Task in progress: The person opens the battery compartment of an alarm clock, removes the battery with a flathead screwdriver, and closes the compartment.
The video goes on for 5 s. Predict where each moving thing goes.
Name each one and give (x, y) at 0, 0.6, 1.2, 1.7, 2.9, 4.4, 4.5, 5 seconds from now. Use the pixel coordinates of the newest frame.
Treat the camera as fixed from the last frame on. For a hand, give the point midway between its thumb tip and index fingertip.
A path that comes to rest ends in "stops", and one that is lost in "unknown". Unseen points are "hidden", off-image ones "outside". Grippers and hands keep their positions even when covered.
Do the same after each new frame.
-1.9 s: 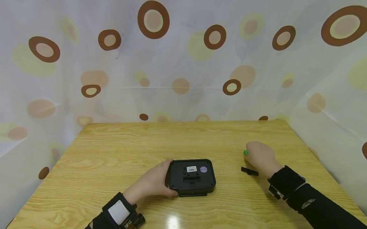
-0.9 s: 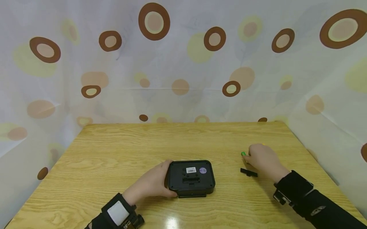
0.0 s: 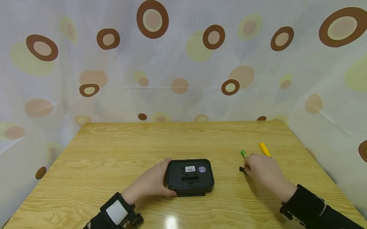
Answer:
small black battery cover: (244, 170) (244, 170) (244, 170) (243, 170) (221, 161) hidden hidden hidden
right hand: (247, 169) (247, 171) (249, 172) (251, 171) (232, 162) (199, 177) stops

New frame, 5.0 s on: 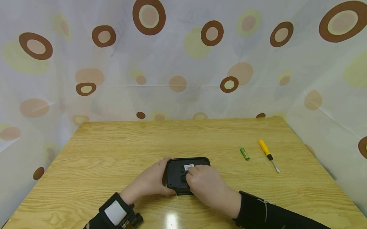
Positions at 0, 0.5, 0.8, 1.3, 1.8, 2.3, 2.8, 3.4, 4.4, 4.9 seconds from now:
right hand: (196, 177) (195, 176) (195, 177) (194, 176) (195, 177) (193, 179) (195, 180) (196, 185) (195, 184) (199, 175)

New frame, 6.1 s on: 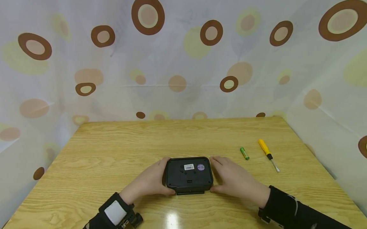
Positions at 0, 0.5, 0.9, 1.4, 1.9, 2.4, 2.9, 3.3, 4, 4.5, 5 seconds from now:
black rectangular alarm clock: (189, 176) (189, 176) (189, 176) (189, 176) (189, 176) (189, 176) (189, 176) (188, 176) (189, 170) (188, 168) (189, 162)
small black battery cover: (190, 181) (190, 181) (190, 181) (190, 181) (190, 181) (190, 181) (189, 180) (188, 176) (189, 167) hidden hidden
left hand: (179, 173) (179, 172) (178, 172) (178, 170) (178, 178) (179, 179) (179, 178) (178, 178) (177, 172) (178, 168) (176, 157)
right hand: (213, 171) (211, 172) (211, 171) (211, 171) (212, 175) (207, 177) (207, 176) (205, 173) (206, 166) (209, 167) (208, 157)

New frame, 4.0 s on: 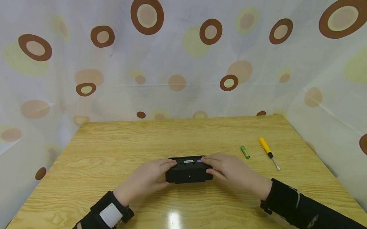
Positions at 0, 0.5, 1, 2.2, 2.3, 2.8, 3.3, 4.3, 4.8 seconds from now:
black rectangular alarm clock: (189, 169) (189, 167) (189, 161) (191, 166) (191, 166) (189, 163) (190, 167) (189, 168) (186, 166)
left hand: (177, 172) (179, 168) (177, 157) (179, 151) (178, 150) (176, 152) (177, 155) (175, 155) (169, 167)
right hand: (206, 165) (209, 166) (208, 156) (210, 151) (210, 150) (206, 146) (205, 149) (208, 164) (207, 159)

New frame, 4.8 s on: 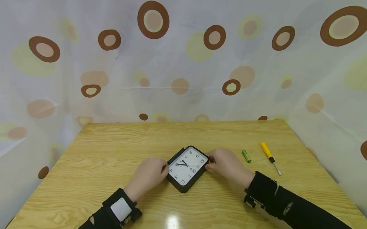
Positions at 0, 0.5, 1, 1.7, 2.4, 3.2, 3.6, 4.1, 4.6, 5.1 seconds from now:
black rectangular alarm clock: (188, 168) (192, 172) (197, 171) (194, 171) (193, 170) (198, 168) (198, 168) stops
left hand: (171, 169) (182, 187) (191, 189) (179, 154) (186, 164) (186, 173) (185, 177) (184, 174) (184, 172) (186, 161)
right hand: (208, 161) (208, 154) (209, 153) (206, 172) (204, 173) (211, 169) (212, 166) (216, 162) stops

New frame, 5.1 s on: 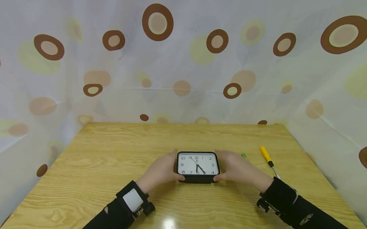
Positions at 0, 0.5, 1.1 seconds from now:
black rectangular alarm clock: (198, 167) (196, 166) (193, 160)

